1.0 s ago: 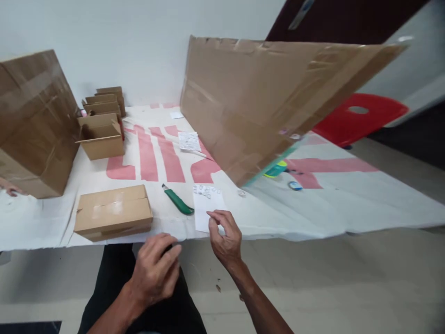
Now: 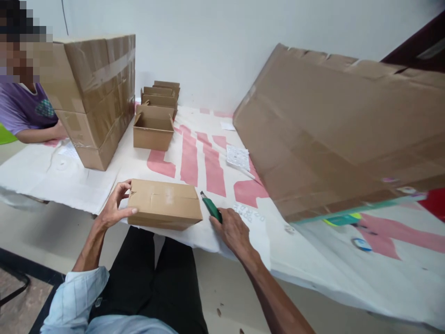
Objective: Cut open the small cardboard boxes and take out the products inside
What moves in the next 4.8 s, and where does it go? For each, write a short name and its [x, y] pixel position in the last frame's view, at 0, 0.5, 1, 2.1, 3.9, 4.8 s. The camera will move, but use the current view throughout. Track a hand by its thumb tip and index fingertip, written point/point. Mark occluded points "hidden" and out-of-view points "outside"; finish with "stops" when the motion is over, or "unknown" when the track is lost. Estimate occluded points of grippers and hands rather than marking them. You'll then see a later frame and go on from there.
green utility knife: [211, 208] [212, 187] [183, 191] [167, 190] [208, 195] [206, 214]
left hand: [136, 210]/[130, 192] [138, 212]/[132, 195] [138, 213]/[138, 192] [139, 215]/[139, 193] [140, 214]/[140, 190] [141, 213]/[134, 175]
right hand: [213, 217]/[214, 215] [217, 192]/[212, 196] [181, 190]/[180, 196] [164, 188]/[165, 195] [206, 193]/[208, 199] [213, 203]/[208, 200]

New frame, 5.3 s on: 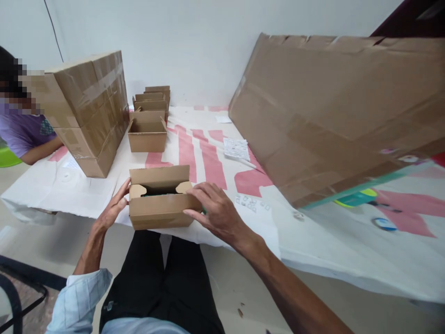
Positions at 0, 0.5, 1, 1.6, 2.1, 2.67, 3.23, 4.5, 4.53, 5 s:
small cardboard box: [163, 201] [163, 204] [162, 203] [155, 208] [158, 208] [161, 207] [162, 208] stops
left hand: [128, 199]/[131, 177] [142, 217]/[131, 176] [142, 219]/[128, 176] [139, 217]/[126, 179] [139, 217]/[128, 180] [139, 215]/[128, 179] [137, 214]/[127, 179] [139, 226]/[131, 183] stops
right hand: [186, 206]/[184, 199] [192, 226]/[185, 224] [188, 228]/[183, 222] [183, 207]/[183, 208] [186, 197]/[190, 197] [203, 195]/[205, 196] [205, 192]/[206, 187] [166, 208]/[156, 199] [166, 209]/[155, 199] [163, 210]/[150, 199]

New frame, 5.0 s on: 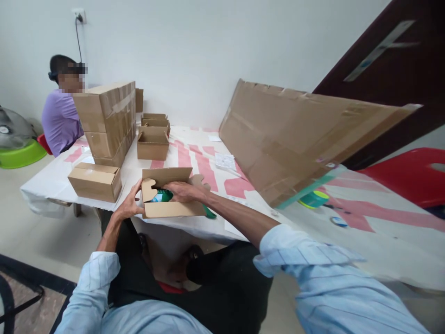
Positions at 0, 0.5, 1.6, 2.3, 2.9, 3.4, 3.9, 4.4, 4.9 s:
green canister: [163, 196] [168, 194] [176, 186] [184, 178] [180, 149] [182, 139] [164, 151] [166, 144] [181, 117]
left hand: [148, 212]/[141, 178] [152, 210]/[147, 175] [153, 209]/[147, 175] [162, 192]/[170, 182] [175, 144]/[164, 121] [181, 163]/[163, 120] [162, 157]/[152, 138] [159, 150]/[152, 129] [165, 134]/[164, 93]
right hand: [169, 201]/[158, 193] [173, 200]/[164, 190] [181, 191]/[173, 178] [188, 179]/[184, 165] [190, 155]/[185, 145] unknown

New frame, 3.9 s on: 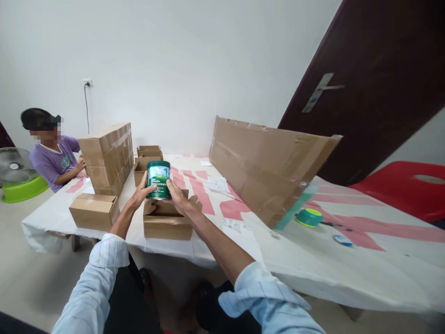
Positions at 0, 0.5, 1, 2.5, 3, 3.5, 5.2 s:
small cardboard box: [168, 220] [168, 220] [168, 220] [168, 220] [168, 220] [168, 220] [180, 230]
green canister: [159, 180] [159, 174] [165, 155] hidden hidden [157, 169] [157, 169]
left hand: [157, 185]/[148, 168] [154, 179]/[148, 161] [155, 167]/[152, 137] unknown
right hand: [166, 178]/[161, 175] [167, 172]/[161, 169] [178, 157]/[171, 144] [214, 224]/[210, 229] [216, 225]/[212, 231] [215, 227]/[213, 232] unknown

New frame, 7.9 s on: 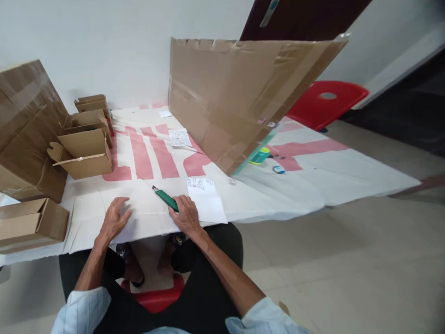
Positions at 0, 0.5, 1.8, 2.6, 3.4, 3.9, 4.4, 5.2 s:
green utility knife: [165, 198] [169, 199] [181, 203] [179, 203] [186, 211] hidden hidden [159, 235]
small cardboard box: [31, 225] [31, 225] [31, 231] [123, 215] [126, 220] [113, 227] [119, 228] [123, 226]
left hand: [129, 210]/[129, 200] [132, 231]/[133, 221] outside [104, 240]/[95, 205] [120, 251]/[100, 212] [135, 249]/[108, 207] [143, 244]/[113, 205] [145, 243]/[117, 203]
right hand: [172, 206]/[171, 201] [181, 209]/[179, 203] [183, 211]/[186, 203] [183, 210]/[185, 204] [183, 212]/[185, 206] [124, 219]/[115, 218] [123, 217]/[124, 216] [121, 209]/[125, 210]

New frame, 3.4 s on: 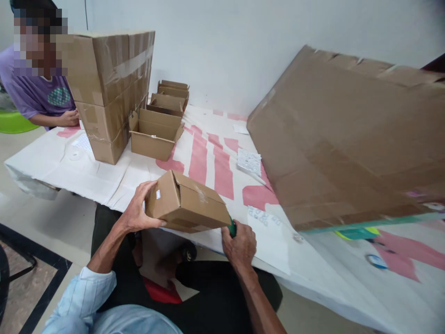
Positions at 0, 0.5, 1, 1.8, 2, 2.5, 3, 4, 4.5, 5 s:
green utility knife: [232, 227] hidden hidden [226, 235] stops
left hand: [165, 225]/[159, 182] [184, 232]/[175, 182] [193, 232]/[183, 182] [196, 232]/[188, 183] [197, 231]/[188, 184] [198, 233]/[189, 185] stops
right hand: [225, 226]/[228, 221] [207, 201]/[201, 195] [188, 198]/[189, 198] [191, 191]/[191, 193] [190, 198]/[189, 194] [191, 196]/[192, 195] [192, 200]/[195, 207] [192, 198]/[194, 203] [194, 196]/[195, 206] [193, 197]/[199, 207]

